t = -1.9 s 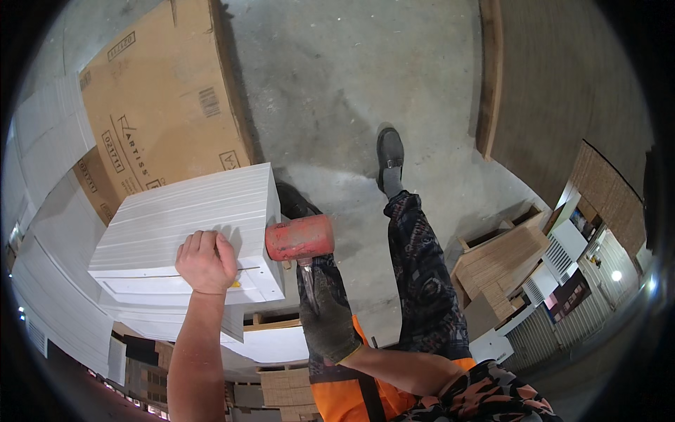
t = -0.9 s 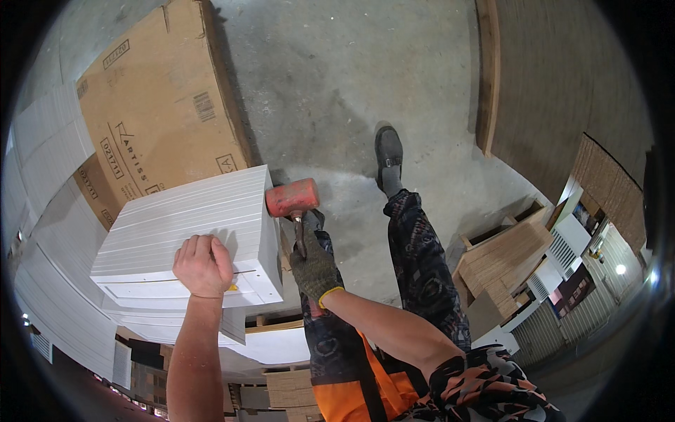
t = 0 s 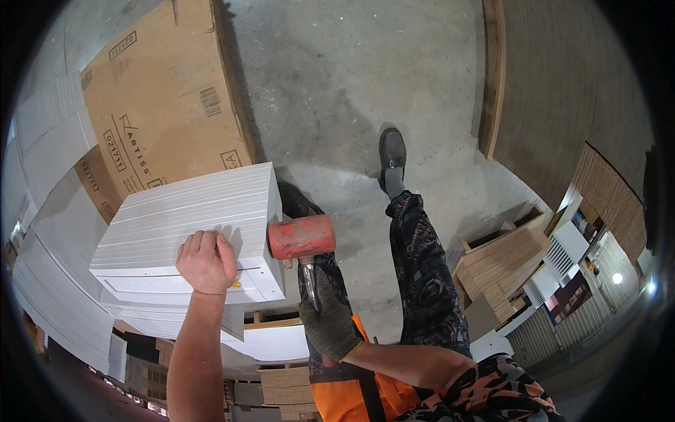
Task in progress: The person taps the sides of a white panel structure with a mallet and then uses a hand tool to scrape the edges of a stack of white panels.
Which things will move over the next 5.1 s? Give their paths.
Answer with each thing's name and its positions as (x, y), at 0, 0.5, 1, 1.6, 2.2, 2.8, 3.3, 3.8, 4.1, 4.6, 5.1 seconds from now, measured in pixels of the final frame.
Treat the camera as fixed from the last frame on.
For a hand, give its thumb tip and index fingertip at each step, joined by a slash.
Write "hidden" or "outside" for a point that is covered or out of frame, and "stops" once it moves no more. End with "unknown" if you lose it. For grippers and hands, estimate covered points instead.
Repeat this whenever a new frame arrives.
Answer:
red rubber mallet: (303, 239) (315, 205) (295, 182) (298, 168) (299, 166) (302, 190) (301, 201) (317, 210) (320, 217) (312, 199) (306, 187)
right hand: (305, 306)/(318, 274) (301, 261)/(317, 231) (295, 224)/(304, 194) (295, 205)/(300, 187) (290, 205)/(298, 188) (293, 222)/(300, 210) (293, 225)/(304, 216) (319, 246)/(319, 225) (322, 254)/(322, 234) (308, 238)/(312, 216) (307, 236)/(312, 209)

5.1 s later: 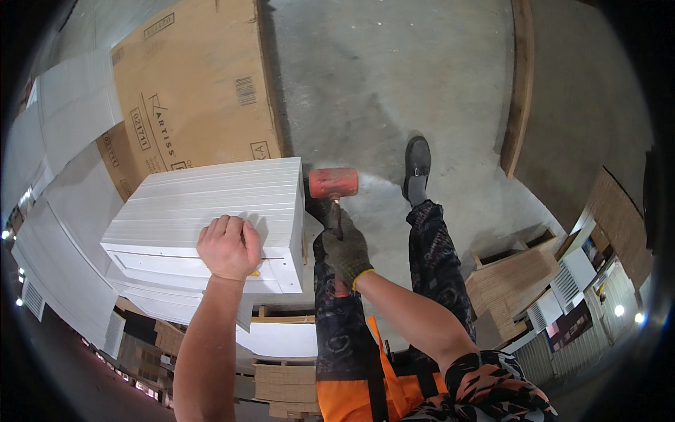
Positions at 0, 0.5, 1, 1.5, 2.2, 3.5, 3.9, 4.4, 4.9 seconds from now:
red rubber mallet: (333, 186) (271, 173) (280, 165) (283, 148) (288, 146) (301, 130) (302, 136) (295, 138) (286, 155)
right hand: (329, 233)/(337, 208) (341, 192)/(311, 171) (343, 185)/(316, 165) (338, 175)/(311, 151) (338, 165)/(314, 144) (331, 155)/(325, 144) (332, 158)/(324, 147) (332, 158)/(324, 149) (340, 168)/(314, 156)

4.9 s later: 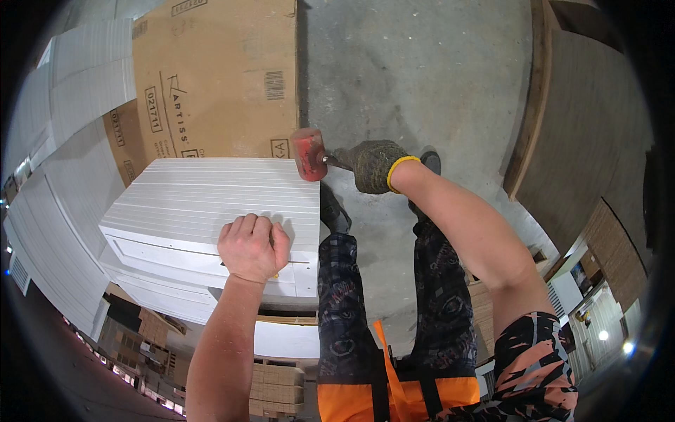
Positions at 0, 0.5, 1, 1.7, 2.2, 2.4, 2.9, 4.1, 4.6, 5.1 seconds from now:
red rubber mallet: (311, 156) (319, 144) (319, 140) (319, 135) (314, 137) (314, 142) (311, 147) (316, 137) stops
right hand: (365, 175)/(338, 160) (370, 172)/(342, 154) (359, 163)/(335, 146) (350, 157)/(340, 145) (344, 161)/(341, 149) stops

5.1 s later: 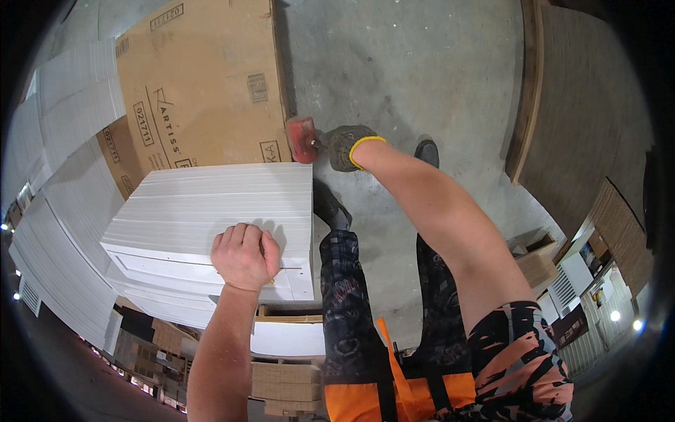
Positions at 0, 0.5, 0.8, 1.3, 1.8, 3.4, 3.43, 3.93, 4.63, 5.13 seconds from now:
red rubber mallet: (304, 140) (309, 142) (310, 143) (309, 150) (310, 141) (330, 188) (329, 188) (328, 202) (338, 223) (336, 248)
right hand: (336, 159)/(333, 148) (343, 161)/(333, 145) (355, 165)/(328, 143) (362, 173)/(332, 155) (341, 165)/(334, 145) (324, 231)/(337, 208) (324, 233)/(338, 209) (323, 254)/(337, 226) (329, 282)/(344, 253) (330, 313)/(345, 282)

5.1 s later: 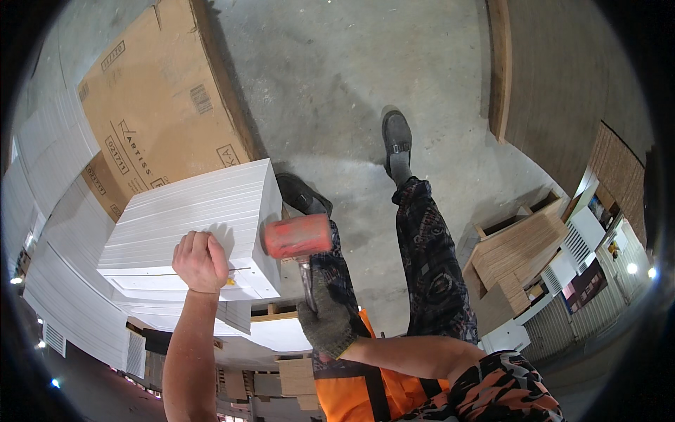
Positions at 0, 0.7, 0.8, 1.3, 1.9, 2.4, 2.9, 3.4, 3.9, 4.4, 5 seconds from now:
red rubber mallet: (298, 239) (296, 202) (302, 197) (297, 193) (297, 173) (298, 180) (300, 199) (299, 183) (296, 172) (310, 203) (309, 206)
right hand: (302, 306)/(312, 274) (297, 250)/(309, 224) (298, 245)/(310, 220) (296, 229)/(306, 210) (289, 210)/(304, 188) (295, 212)/(309, 190) (298, 239)/(307, 217) (294, 217)/(303, 201) (293, 205)/(302, 184) (303, 248)/(313, 223) (298, 249)/(307, 228)

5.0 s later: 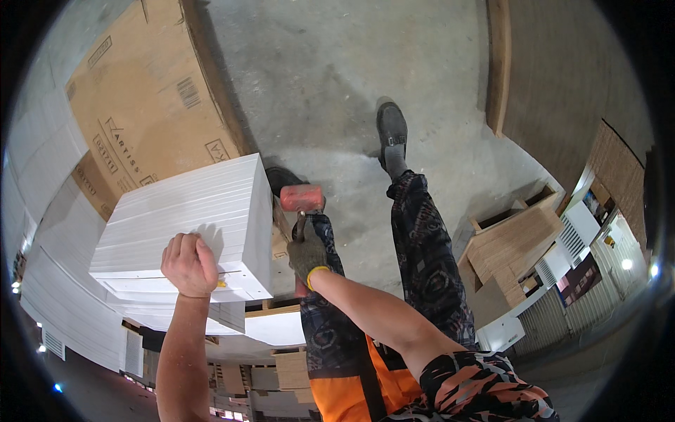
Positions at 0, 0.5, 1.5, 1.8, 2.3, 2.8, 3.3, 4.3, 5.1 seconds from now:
red rubber mallet: (302, 200) (285, 167) (302, 179) (299, 198) (290, 215) (293, 236) (283, 247) (282, 213) (297, 167)
right hand: (290, 245)/(300, 223) (275, 201)/(285, 182) (290, 212)/(305, 197) (297, 250)/(303, 223) (295, 278)/(305, 244) (297, 308)/(309, 272) (301, 316)/(306, 281) (291, 279)/(302, 242) (284, 201)/(300, 182)

